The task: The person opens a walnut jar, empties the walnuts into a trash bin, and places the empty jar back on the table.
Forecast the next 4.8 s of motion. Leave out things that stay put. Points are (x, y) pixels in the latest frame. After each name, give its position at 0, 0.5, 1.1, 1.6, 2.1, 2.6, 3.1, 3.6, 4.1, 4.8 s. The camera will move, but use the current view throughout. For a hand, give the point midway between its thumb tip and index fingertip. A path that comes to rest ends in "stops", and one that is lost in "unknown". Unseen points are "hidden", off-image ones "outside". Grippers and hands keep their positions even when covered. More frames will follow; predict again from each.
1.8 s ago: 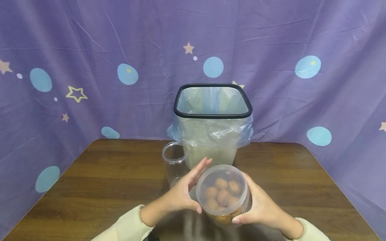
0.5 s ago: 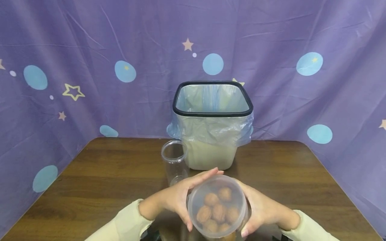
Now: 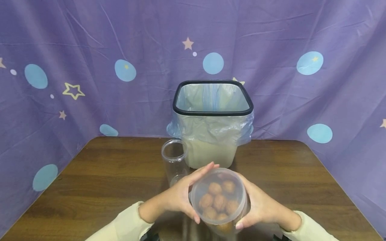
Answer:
wide clear plastic jar: (221, 204) (222, 192) (222, 187) (222, 199) (219, 212) (220, 214) (219, 209) (221, 197) (222, 189) (224, 194)
large translucent round lid: (218, 195) (219, 185) (219, 178) (219, 190) (215, 206) (217, 209) (216, 201) (217, 189) (218, 182) (219, 187)
bunch of walnuts: (219, 203) (220, 191) (220, 185) (218, 198) (215, 214) (216, 216) (217, 209) (219, 196) (222, 188) (224, 194)
left hand: (201, 191) (205, 183) (201, 176) (195, 181) (195, 193) (196, 201) (199, 195) (202, 185) (204, 182) (200, 186)
right hand: (224, 196) (224, 188) (222, 185) (225, 193) (224, 204) (225, 206) (223, 199) (224, 191) (222, 186) (223, 191)

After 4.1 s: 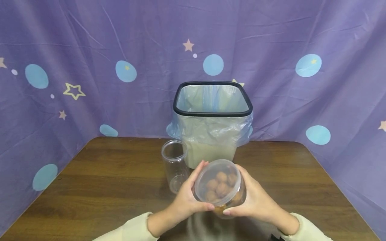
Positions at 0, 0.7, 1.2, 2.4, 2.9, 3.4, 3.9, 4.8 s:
wide clear plastic jar: (222, 189) (224, 194) (220, 213) (223, 206) (223, 194) (224, 194) (227, 199) (226, 217)
large translucent round lid: (218, 182) (219, 188) (215, 208) (217, 199) (217, 189) (217, 187) (220, 191) (220, 216)
bunch of walnuts: (222, 188) (224, 194) (218, 214) (221, 206) (223, 196) (224, 195) (226, 201) (223, 221)
left hand: (204, 182) (200, 186) (195, 202) (204, 197) (206, 186) (207, 185) (201, 188) (198, 208)
right hand: (221, 187) (223, 191) (223, 206) (223, 198) (221, 192) (220, 191) (225, 195) (230, 212)

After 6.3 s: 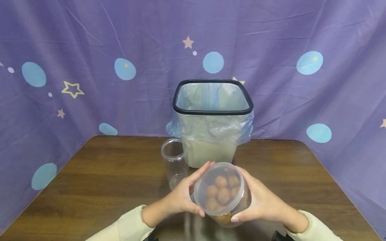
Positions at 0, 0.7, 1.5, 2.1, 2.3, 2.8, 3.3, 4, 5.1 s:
wide clear plastic jar: (225, 195) (226, 188) (226, 186) (233, 182) (237, 180) (246, 174) (257, 168) (273, 156) (280, 140)
large translucent round lid: (220, 189) (221, 183) (220, 180) (215, 176) (213, 176) (210, 182) (206, 190) (223, 217) (230, 217)
bunch of walnuts: (223, 193) (225, 187) (226, 186) (232, 183) (235, 181) (246, 174) (256, 168) (272, 155) (278, 140)
left hand: (202, 185) (204, 182) (206, 181) (200, 178) (199, 178) (197, 183) (193, 191) (209, 212) (218, 215)
right hand: (224, 191) (224, 186) (225, 187) (232, 183) (235, 181) (245, 175) (257, 168) (272, 155) (279, 140)

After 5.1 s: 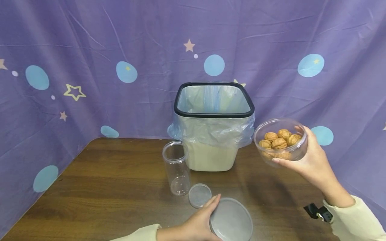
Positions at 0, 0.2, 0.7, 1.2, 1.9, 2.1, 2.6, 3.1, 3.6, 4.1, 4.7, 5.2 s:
wide clear plastic jar: (281, 143) (281, 141) (283, 135) (283, 132) (283, 128) (283, 126) (282, 124) (282, 121) (288, 114) (295, 104) (281, 93) (273, 85)
bunch of walnuts: (279, 143) (280, 141) (282, 135) (282, 132) (283, 128) (283, 127) (282, 124) (282, 121) (287, 116) (293, 108) (280, 98) (274, 90)
left hand: (219, 218) (219, 216) (215, 202) (203, 170) (176, 109) (175, 102) (177, 97) (180, 94) stops
right hand: (281, 142) (281, 141) (283, 134) (282, 132) (284, 128) (285, 127) (283, 125) (283, 121) (290, 115) (296, 105) (282, 94) (275, 88)

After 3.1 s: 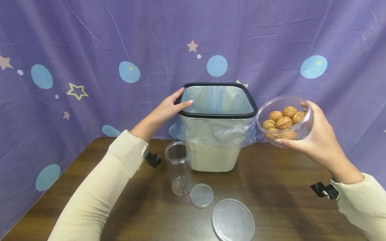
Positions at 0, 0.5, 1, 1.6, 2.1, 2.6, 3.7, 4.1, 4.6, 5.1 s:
wide clear plastic jar: (285, 122) (291, 115) (298, 106) (284, 94) (276, 87) (269, 82) (260, 79) (259, 79) stops
bunch of walnuts: (285, 122) (290, 117) (296, 110) (283, 99) (277, 91) (271, 87) (264, 81) (262, 81) stops
right hand: (286, 122) (293, 116) (299, 106) (285, 96) (278, 89) (270, 85) (262, 82) (260, 82) (257, 82) (257, 82)

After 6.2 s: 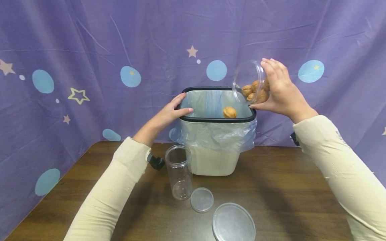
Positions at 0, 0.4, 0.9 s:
bunch of walnuts: (256, 92) (254, 92) (248, 92)

